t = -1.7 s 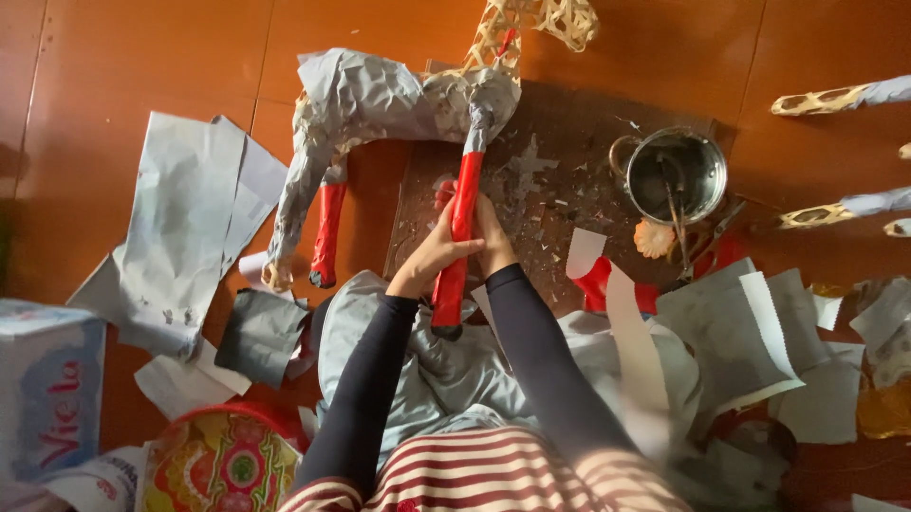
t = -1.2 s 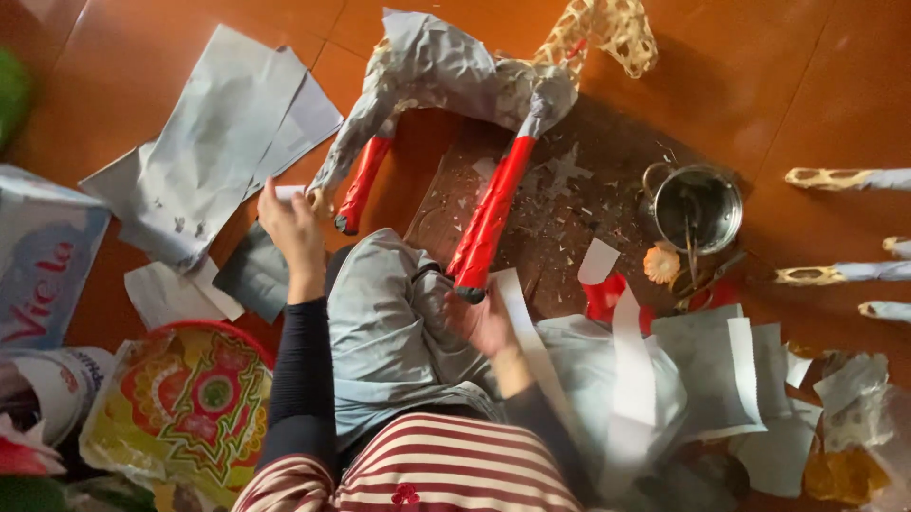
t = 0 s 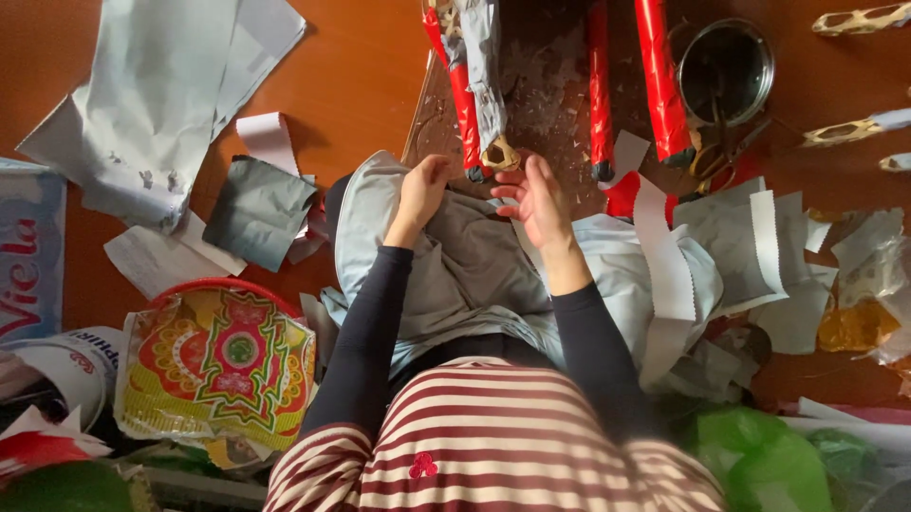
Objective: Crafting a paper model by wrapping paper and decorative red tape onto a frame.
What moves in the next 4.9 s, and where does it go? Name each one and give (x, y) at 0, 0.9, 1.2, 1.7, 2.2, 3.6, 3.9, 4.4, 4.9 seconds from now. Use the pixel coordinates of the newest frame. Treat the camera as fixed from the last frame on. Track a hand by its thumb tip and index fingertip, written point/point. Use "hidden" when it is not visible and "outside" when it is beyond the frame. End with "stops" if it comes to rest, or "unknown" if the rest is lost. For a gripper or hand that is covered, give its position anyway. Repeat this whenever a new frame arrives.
dark gray square paper: (259, 212) (259, 212) (219, 249) (219, 242) (231, 261) (486, 199) (490, 185) (513, 219) (510, 244)
left hand: (448, 167)/(447, 159) (274, 197)/(269, 200) (296, 229)/(256, 205) (300, 228)/(261, 205) (287, 238)/(282, 236) (450, 194)/(445, 176) (451, 182)/(468, 189) (480, 222)/(497, 230) (496, 236)/(502, 225)
right hand: (532, 161)/(519, 155) (529, 200)/(526, 189) (532, 202)/(526, 200) (515, 210)/(509, 207) (512, 219)/(506, 217) (519, 212)/(515, 188) (533, 184)/(533, 149) (539, 207)/(551, 180) (532, 216)/(534, 179)

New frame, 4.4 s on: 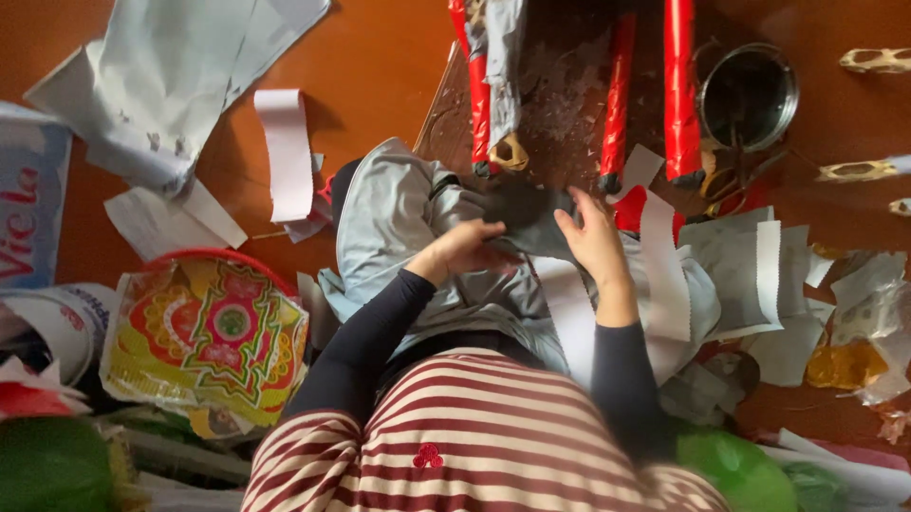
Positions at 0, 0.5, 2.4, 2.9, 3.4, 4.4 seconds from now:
dark gray square paper: (530, 220) (528, 244) (557, 89) stops
bright green plastic bag: (740, 474) hidden (733, 490) (705, 474) (702, 465) (718, 453)
left hand: (496, 219)/(511, 230) (509, 236)/(517, 225) unknown
right hand: (557, 213)/(573, 186) (549, 220)/(556, 183) (682, 389)/(664, 402) (648, 403)/(644, 403) (662, 436)/(644, 450) (708, 327)/(699, 334)

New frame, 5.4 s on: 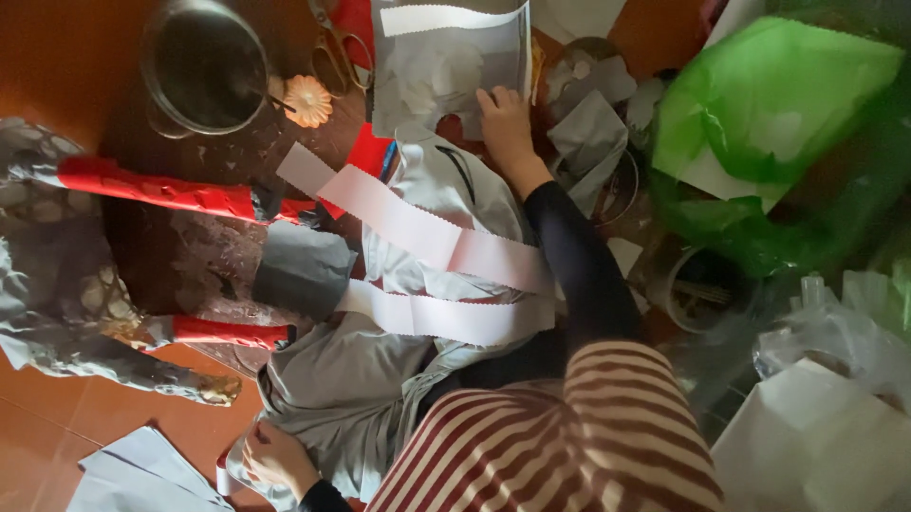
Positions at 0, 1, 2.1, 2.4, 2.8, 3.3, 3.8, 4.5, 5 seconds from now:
left hand: (259, 420)/(256, 422) (301, 409)/(288, 405) outside (368, 487)/(351, 509) unknown
right hand: (486, 110)/(480, 91) (347, 127)/(341, 92) (376, 311)/(384, 309) (372, 313)/(383, 308) (363, 313)/(373, 307) (355, 310)/(366, 305) (371, 293)/(380, 289) (376, 303)/(381, 302) (378, 317)/(383, 310)

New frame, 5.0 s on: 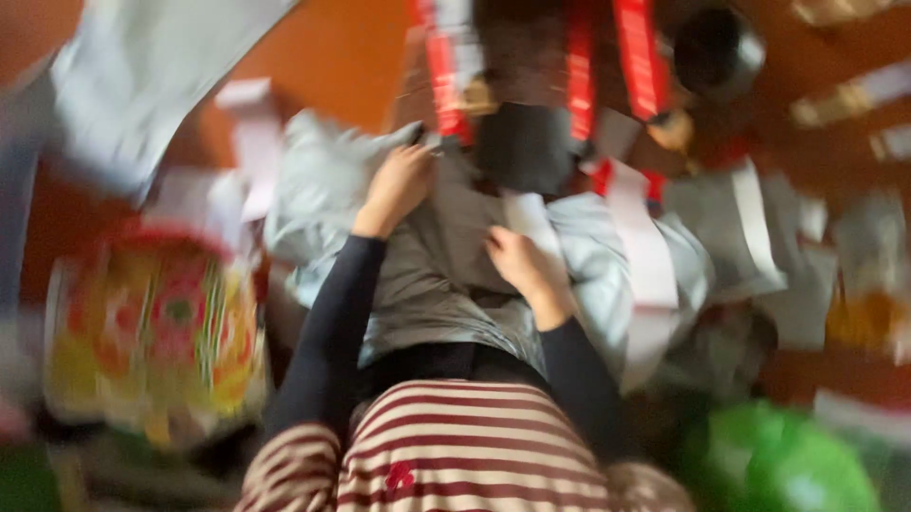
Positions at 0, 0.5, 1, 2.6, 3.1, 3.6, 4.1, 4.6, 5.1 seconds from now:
green plastic bag of paper pieces: hidden hidden hidden (854, 506) (881, 478) (875, 497) (826, 460) (826, 453) (813, 446)
left hand: (428, 167)/(426, 162) (428, 131)/(410, 139) (425, 118)/(407, 127) unknown
right hand: (484, 237)/(488, 238) (505, 215)/(507, 217) (762, 363)/(769, 367) unknown

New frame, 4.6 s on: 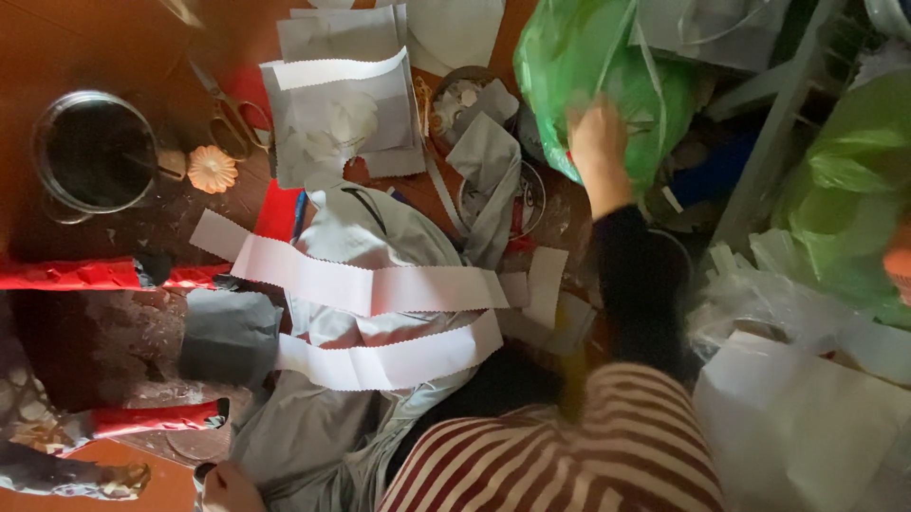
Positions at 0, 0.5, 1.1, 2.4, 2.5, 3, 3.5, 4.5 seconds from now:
green plastic bag of paper pieces: (601, 85) (599, 90) (604, 106) (596, 119) (601, 123) (594, 129) (594, 130) (592, 114)
right hand: (579, 120)/(591, 107) (500, 73)/(504, 39) (597, 153)/(592, 127) (539, 142)/(534, 127) (567, 143)/(571, 115) (634, 134)/(643, 136) (680, 133)/(671, 136) (607, 171)/(614, 169)

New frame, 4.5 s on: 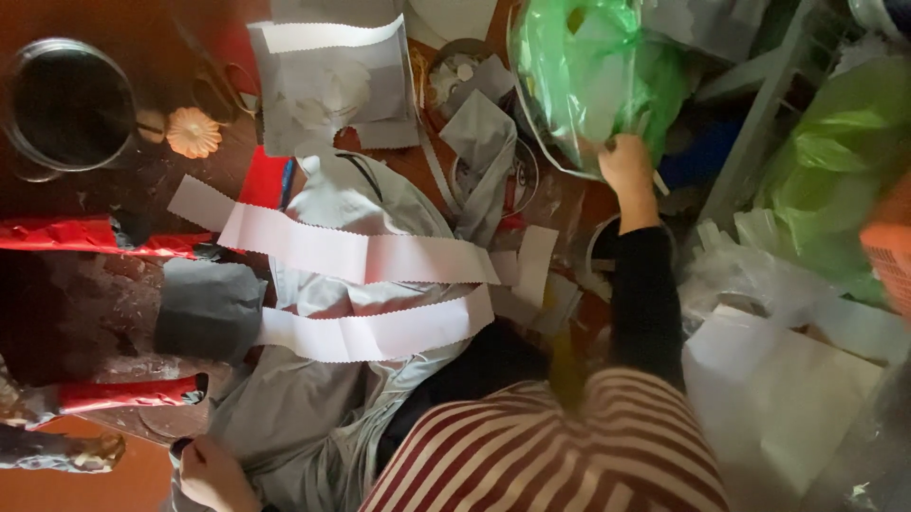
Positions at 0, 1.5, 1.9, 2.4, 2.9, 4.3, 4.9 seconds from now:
green plastic bag of paper pieces: (598, 82) (593, 89) (589, 84) (603, 69) (602, 61) (556, 70) (577, 89)
left hand: (197, 435)/(213, 445) (200, 437)/(210, 446) (196, 436)/(210, 443) (203, 427)/(216, 438) (210, 425)/(224, 435) (211, 422)/(216, 430) (421, 304)/(419, 279)
right hand: (607, 145)/(613, 143) (599, 152)/(618, 146) (624, 132)/(627, 133) (640, 95)/(648, 96) (624, 121)/(627, 119) (596, 108)/(603, 108) (529, 171)/(531, 169)

